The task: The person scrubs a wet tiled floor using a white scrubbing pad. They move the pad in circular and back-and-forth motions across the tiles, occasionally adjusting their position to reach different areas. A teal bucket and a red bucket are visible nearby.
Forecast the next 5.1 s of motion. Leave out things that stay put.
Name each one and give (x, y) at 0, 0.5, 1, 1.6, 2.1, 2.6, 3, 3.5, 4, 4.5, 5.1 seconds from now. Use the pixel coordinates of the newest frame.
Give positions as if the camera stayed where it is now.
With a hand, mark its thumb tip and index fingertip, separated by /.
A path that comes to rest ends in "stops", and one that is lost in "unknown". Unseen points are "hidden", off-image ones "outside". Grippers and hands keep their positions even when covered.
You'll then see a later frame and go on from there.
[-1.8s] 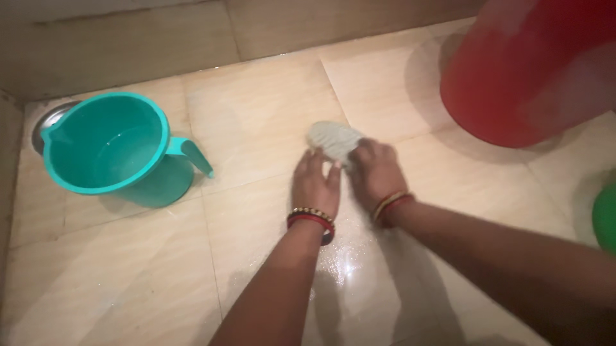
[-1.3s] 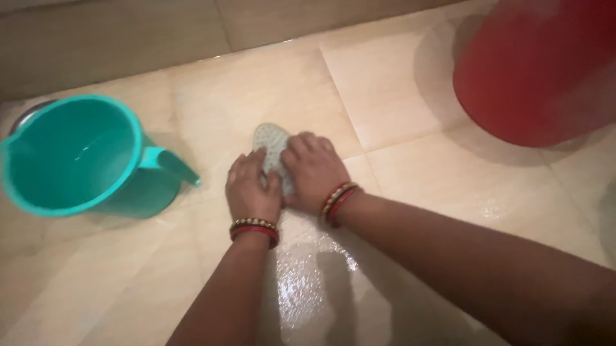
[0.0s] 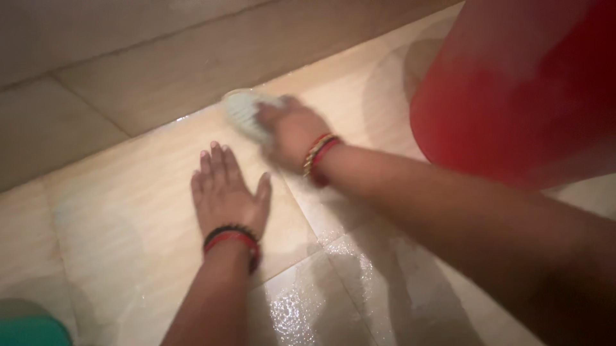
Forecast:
pale oval scrubbing pad: (252, 115) (220, 125) (283, 87) (116, 156) (331, 40) (372, 61) (398, 74) (400, 57) (355, 58) (176, 141) (246, 112)
left hand: (263, 176)/(216, 149) (199, 195)/(138, 181) (196, 192)/(142, 180) (204, 185)/(150, 177) (199, 185)/(151, 171) (197, 185)/(150, 170) (196, 185)/(151, 170) (194, 191)/(152, 174) (194, 192)/(153, 174) (201, 189)/(162, 170) (201, 187)/(157, 166)
right hand: (271, 143)/(263, 111) (234, 152)/(229, 121) (298, 118)/(282, 92) (137, 184)/(120, 165) (277, 116)/(275, 111) (310, 99)/(325, 61) (356, 79)/(382, 38) (370, 81)/(378, 66) (339, 86)/(343, 77) (194, 172)/(166, 147) (260, 132)/(234, 121)

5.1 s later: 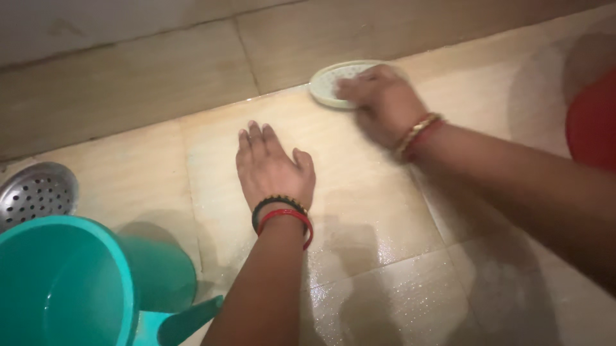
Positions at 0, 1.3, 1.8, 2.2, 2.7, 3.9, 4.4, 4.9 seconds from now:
pale oval scrubbing pad: (350, 84) (259, 108) (409, 74) (368, 99) (313, 179) (402, 216) (495, 221) (318, 304)
left hand: (295, 151)/(259, 124) (278, 148)/(233, 114) (287, 158)/(248, 108) (310, 168)/(272, 137) (299, 257)/(245, 230) (342, 276)/(327, 239) (410, 280)/(411, 262) (291, 272)/(296, 265)
right hand: (359, 106)/(336, 91) (261, 137)/(240, 120) (429, 84)/(403, 70) (377, 118)/(375, 109) (333, 203)/(311, 188) (393, 267)/(389, 215) (483, 263)/(473, 222) outside/(311, 316)

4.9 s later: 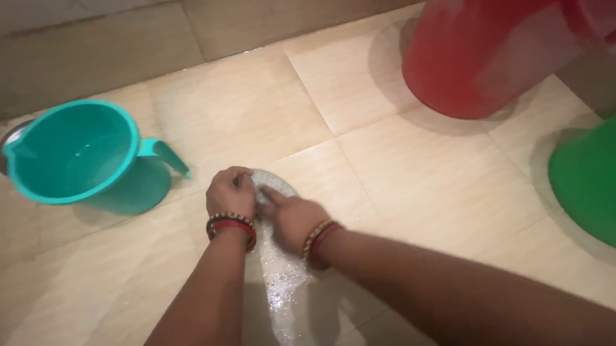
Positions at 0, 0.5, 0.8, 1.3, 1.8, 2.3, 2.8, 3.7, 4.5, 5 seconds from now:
pale oval scrubbing pad: (270, 191) (429, 157) (277, 183) (330, 169) (276, 167) (324, 306) (275, 142) (278, 163) (261, 150) (369, 282)
left hand: (251, 174)/(255, 171) (332, 179)/(329, 170) (265, 185)/(259, 169) (322, 197)/(323, 184) (262, 197)/(265, 185) (296, 326)/(302, 317) (276, 164)/(275, 143) (282, 196)/(283, 184) (277, 179)/(272, 158) (337, 318)/(362, 293)
right hand: (285, 225)/(266, 202) (403, 177)/(416, 157) (286, 220)/(272, 191) (333, 198)/(328, 176) (293, 191)/(265, 170) (341, 297)/(332, 288) (292, 156)/(278, 135) (294, 187)/(285, 170) (280, 175)/(269, 146) (401, 284)/(354, 272)

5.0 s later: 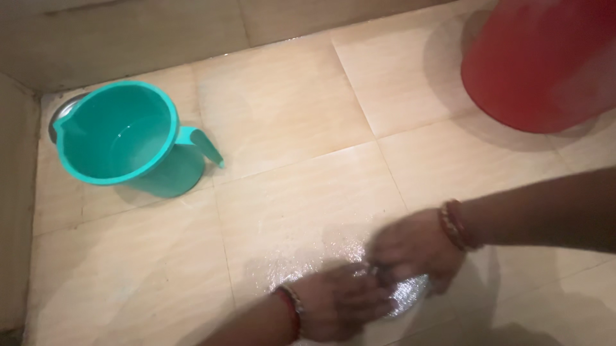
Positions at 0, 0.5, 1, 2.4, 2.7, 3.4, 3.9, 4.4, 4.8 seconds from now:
pale oval scrubbing pad: (397, 290) (375, 221) (331, 135) (311, 225) (298, 138) (282, 78) (291, 150) (317, 247) (305, 183)
left hand: (359, 323)/(388, 301) (339, 249)/(371, 226) (311, 153)/(328, 127) (336, 271)/(324, 217) (330, 173)/(310, 127) (323, 111)/(299, 72) (337, 192)/(310, 143) (336, 307)/(343, 264) (339, 239)/(332, 192)
right hand: (431, 297)/(381, 278) (392, 237)/(359, 215) (331, 149)/(320, 119) (324, 249)/(307, 211) (301, 164)/(291, 127) (296, 95)/(284, 63) (309, 170)/(294, 132) (333, 274)/(320, 235) (330, 210)/(314, 182)

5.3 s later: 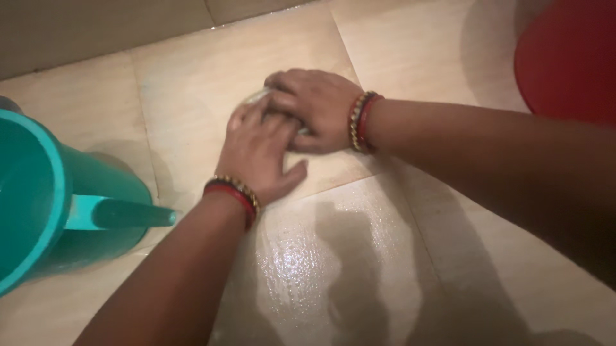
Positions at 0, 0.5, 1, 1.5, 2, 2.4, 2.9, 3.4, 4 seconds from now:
pale oval scrubbing pad: (269, 110) (268, 130) (285, 300) outside (332, 94) (328, 178) outside (337, 116) (304, 208)
left hand: (303, 164)/(299, 122) (312, 181)/(296, 136) (263, 337)/(280, 306) (236, 291)/(240, 250) (255, 198)/(225, 154) (257, 196)/(228, 156) (268, 234)/(241, 185) (267, 231)/(243, 177) (255, 227)/(240, 181)
right hand: (287, 139)/(269, 101) (294, 154)/(270, 114) (295, 329)/(264, 277) outside (332, 129)/(333, 92) (339, 212)/(329, 171) outside (337, 147)/(340, 112) (313, 245)/(306, 197)

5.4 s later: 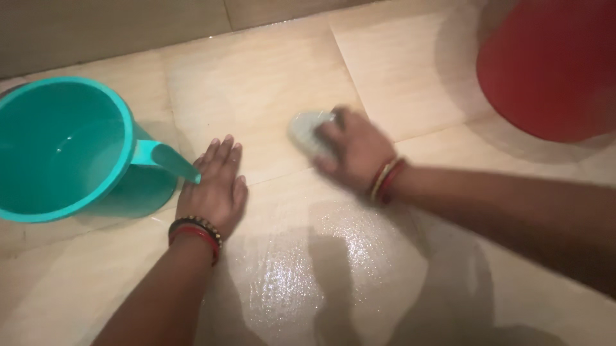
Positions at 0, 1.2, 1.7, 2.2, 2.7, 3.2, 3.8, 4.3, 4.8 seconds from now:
pale oval scrubbing pad: (317, 134) (345, 69) (298, 177) (302, 312) (358, 85) (356, 149) (384, 268) (360, 130) (382, 27)
left hand: (241, 179)/(236, 145) (239, 193)/(246, 161) (248, 186)/(234, 150) (256, 190)/(230, 155) (270, 168)/(237, 134) (287, 171)/(261, 135) (366, 229)/(355, 178) (333, 149)/(305, 109) (324, 114)/(283, 82)
right hand: (317, 161)/(320, 129) (337, 94)/(352, 69) (302, 207)/(306, 174) (329, 345)/(313, 311) (354, 112)/(367, 84) (358, 179)/(364, 144) (407, 293)/(381, 263) (365, 162)/(367, 126) (370, 44)/(385, 23)

